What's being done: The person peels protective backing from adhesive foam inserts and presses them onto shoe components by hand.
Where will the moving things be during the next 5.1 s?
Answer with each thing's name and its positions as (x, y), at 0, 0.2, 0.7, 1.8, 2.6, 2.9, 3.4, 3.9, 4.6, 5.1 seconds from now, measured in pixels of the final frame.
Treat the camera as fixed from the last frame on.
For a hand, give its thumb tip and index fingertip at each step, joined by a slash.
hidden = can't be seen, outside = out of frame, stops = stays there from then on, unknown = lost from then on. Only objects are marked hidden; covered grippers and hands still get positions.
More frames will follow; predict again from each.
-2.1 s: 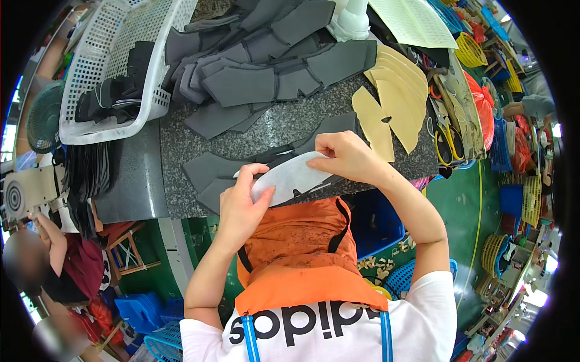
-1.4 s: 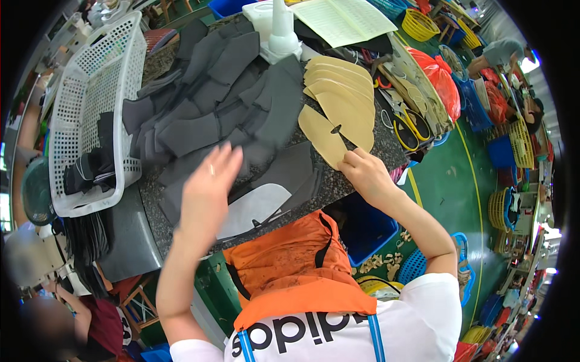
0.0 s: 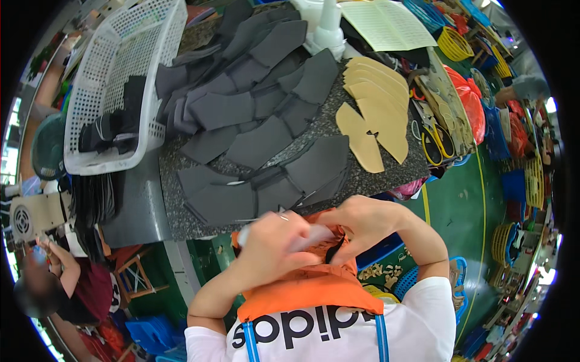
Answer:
adhesive foam insert: (306, 237) (281, 191) (280, 193) hidden hidden hidden hidden hidden hidden hidden
adhesive foam insert: (358, 136) (358, 136) (358, 136) (359, 129) (350, 123) (349, 124) (350, 120) (368, 92) (301, 237) (276, 189)
dark gray shoe component: (274, 188) (271, 172) (281, 170) hidden hidden hidden hidden hidden hidden hidden
dark gray shoe component: (285, 122) (285, 122) (285, 122) (285, 122) (271, 191) (269, 191) (272, 185) (272, 185) (272, 185) (270, 170)
left hand: (318, 251)/(302, 233) (261, 200)/(251, 176) (257, 179)/(243, 154) (382, 193)/(379, 144) (273, 217)/(273, 211) (270, 218)/(268, 215) (294, 226)/(303, 214) (375, 175)/(367, 129) (305, 243)/(289, 234) (256, 198)/(249, 181)
right hand: (333, 252)/(337, 239) (306, 180)/(323, 179) (301, 185)/(323, 174) (392, 148)/(386, 146) (365, 155)/(367, 154) (364, 155)/(366, 153) (368, 149)/(366, 148) (385, 137)/(385, 128) (331, 249)/(338, 238) (298, 176)/(310, 175)

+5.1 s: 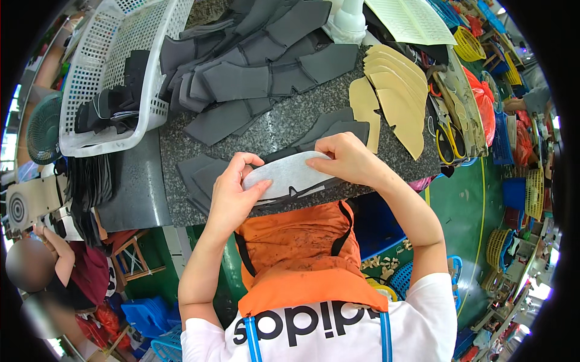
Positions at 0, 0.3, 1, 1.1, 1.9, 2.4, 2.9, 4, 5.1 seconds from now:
notebook: (412, 20) (412, 20) (412, 20) (412, 20) (412, 20) (412, 20) outside (387, 6) (387, 6)
adhesive foam insert: (364, 109) (364, 109) (372, 106) (384, 104) (400, 151) (362, 106) (371, 108) (312, 141) (273, 167)
dark gray shoe component: (285, 78) (285, 78) (284, 170) (290, 169) stops
left hand: (264, 184)/(258, 166) (264, 126)/(259, 93) (279, 212)/(288, 179) (318, 207)/(325, 163) (378, 125)/(392, 138) (335, 91)/(337, 72) (348, 92)/(353, 96) (327, 169)/(334, 155) (292, 181)/(317, 166)
right hand: (311, 163)/(324, 163) (317, 157)/(340, 151) (387, 148)/(388, 144) (401, 138)/(399, 134) (453, 153)/(449, 161) (435, 108)/(435, 118) (414, 29)/(406, 20) (347, 156)/(346, 143) (315, 237)/(307, 235)

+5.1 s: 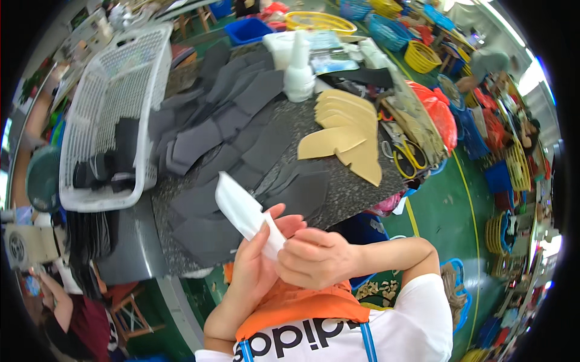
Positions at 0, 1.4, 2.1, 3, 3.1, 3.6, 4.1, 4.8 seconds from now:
adhesive foam insert: (246, 213) (266, 218) (216, 252) hidden hidden hidden hidden hidden
adhesive foam insert: (331, 142) (331, 142) (331, 142) (331, 142) (331, 142) (331, 142) (368, 165) (333, 138)
dark gray shoe component: (217, 237) (217, 237) (212, 227) (129, 81) (128, 80) (118, 85) stops
dark gray shoe component: (240, 172) (240, 172) (240, 172) (240, 172) (240, 172) (253, 186) (250, 218) (250, 218)
left hand: (263, 222)/(284, 207) (255, 223)/(239, 201) (201, 265)/(198, 222) (123, 115)/(131, 81) (121, 119)/(127, 90) (268, 200)/(258, 165) (302, 227)/(301, 196) (362, 220)/(338, 174)
right hand: (292, 266)/(283, 264) (283, 207)/(293, 197) (309, 174)/(317, 176) (306, 195)/(313, 192) (311, 181)/(318, 178) (299, 165)/(310, 153) (343, 189)/(346, 170) (354, 182)/(353, 177)

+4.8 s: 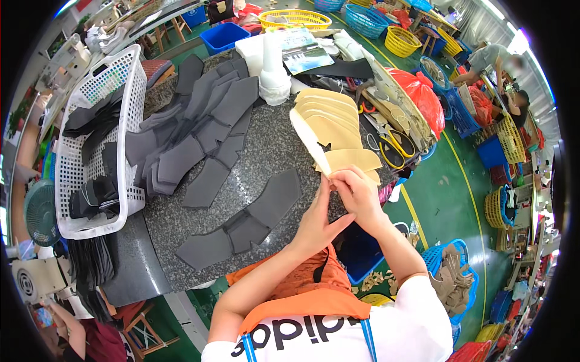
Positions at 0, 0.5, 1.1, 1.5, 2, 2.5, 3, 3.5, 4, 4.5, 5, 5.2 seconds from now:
adhesive foam insert: (310, 140) (332, 160) (275, 222) (281, 252) (254, 229) (254, 229) hidden hidden hidden hidden hidden hidden
adhesive foam insert: hidden hidden (279, 150) (279, 150) (271, 148) (318, 167) (297, 167) (267, 177) (287, 171) (274, 233) (284, 238) (281, 257)
dark gray shoe component: (222, 158) (222, 158) (222, 158) (222, 158) (222, 158) (240, 211) (240, 228) stops
left hand: (352, 217)/(322, 174) (323, 188)/(320, 182) (259, 208)/(273, 211) (265, 257)/(256, 240) (216, 224)/(206, 210) (222, 233)/(236, 214) (318, 236)/(290, 192) (271, 219)/(277, 207) (293, 239)/(277, 205) (256, 240)/(273, 238) (280, 248)/(275, 221) (284, 242)/(284, 227)
right hand: (338, 181)/(337, 175) (339, 188)/(337, 187) (345, 200)/(343, 210) (279, 243)/(292, 243) (266, 178)/(278, 167) (340, 205)/(333, 197) (308, 213)/(302, 208) (303, 222)/(304, 216) (293, 222)/(290, 218) (339, 206)/(336, 212) (291, 231)/(277, 190) (275, 234)/(266, 211)

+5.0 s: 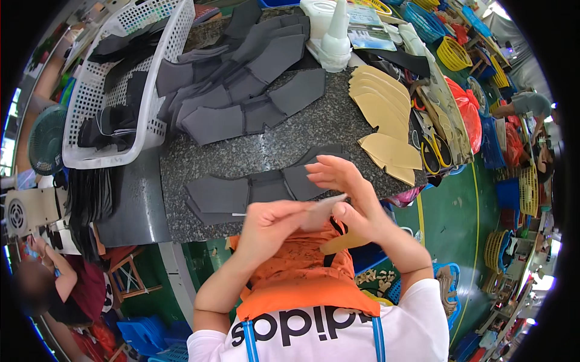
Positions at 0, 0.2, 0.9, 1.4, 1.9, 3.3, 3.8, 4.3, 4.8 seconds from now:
adhesive foam insert: (322, 210) (313, 230) (308, 228) (299, 225) hidden (270, 197) (270, 197) hidden hidden
adhesive foam insert: (391, 151) (391, 151) (391, 151) (391, 151) (391, 151) (391, 151) (391, 151) (361, 140) (356, 140)
dark gray shoe component with white insert: hidden hidden hidden hidden hidden (307, 136) (293, 161) (269, 189) hidden
dark gray shoe component: (260, 113) (260, 113) (260, 113) (260, 113) (260, 113) (260, 113) (260, 113) (260, 110) (264, 176)
left hand: (305, 220)/(307, 190) (313, 214)/(315, 198) (298, 214)/(305, 204) (291, 203)/(296, 204) (269, 206)/(266, 187) (257, 143)/(262, 112) (288, 162)/(298, 126) (245, 124)/(256, 105) (276, 216)/(278, 185)
right hand: (329, 205)/(322, 157) (309, 203)/(306, 176) (329, 191)/(306, 161) (307, 190)/(302, 174) (242, 228)/(263, 213) (311, 122)/(339, 128) (325, 144)/(348, 148) (358, 167)/(370, 164) (368, 173)/(366, 172)

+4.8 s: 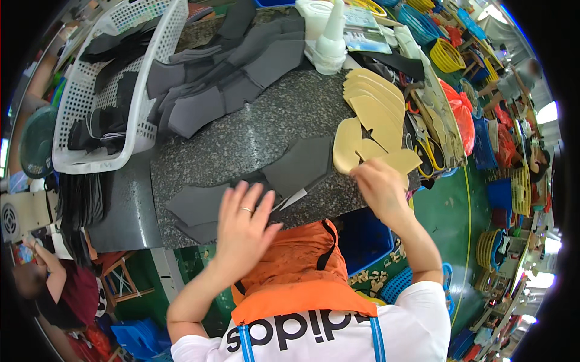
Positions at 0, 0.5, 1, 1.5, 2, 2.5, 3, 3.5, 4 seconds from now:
adhesive foam insert: (347, 145) (322, 168) (245, 234) (254, 192) (248, 199) (248, 199) hidden hidden hidden
adhesive foam insert: (397, 163) (397, 163) (397, 163) (397, 163) (397, 163) (393, 161) (396, 143) (275, 238) (258, 202)
dark gray shoe component: (254, 184) (246, 190) (246, 190) (244, 175) (273, 171) (273, 171) hidden hidden hidden
dark gray shoe component: (237, 92) (237, 92) (237, 92) (237, 92) (238, 86) (245, 118) (253, 192) (253, 191) (249, 182)
left hand: (267, 222)/(269, 192) (307, 225)/(295, 215) (205, 228)/(223, 226) (231, 199)/(222, 184) (245, 104)/(246, 68) (227, 146)/(249, 117) (286, 227)/(282, 192) (252, 214)/(274, 222) (244, 210)/(233, 191)
right hand: (359, 178)/(357, 176) (310, 219)/(306, 217) (318, 233)/(325, 231) (273, 182)/(288, 178) (302, 181)/(327, 166) (375, 188)/(376, 187) (385, 185)/(385, 181) (341, 230)/(339, 234) (282, 187)/(291, 183)

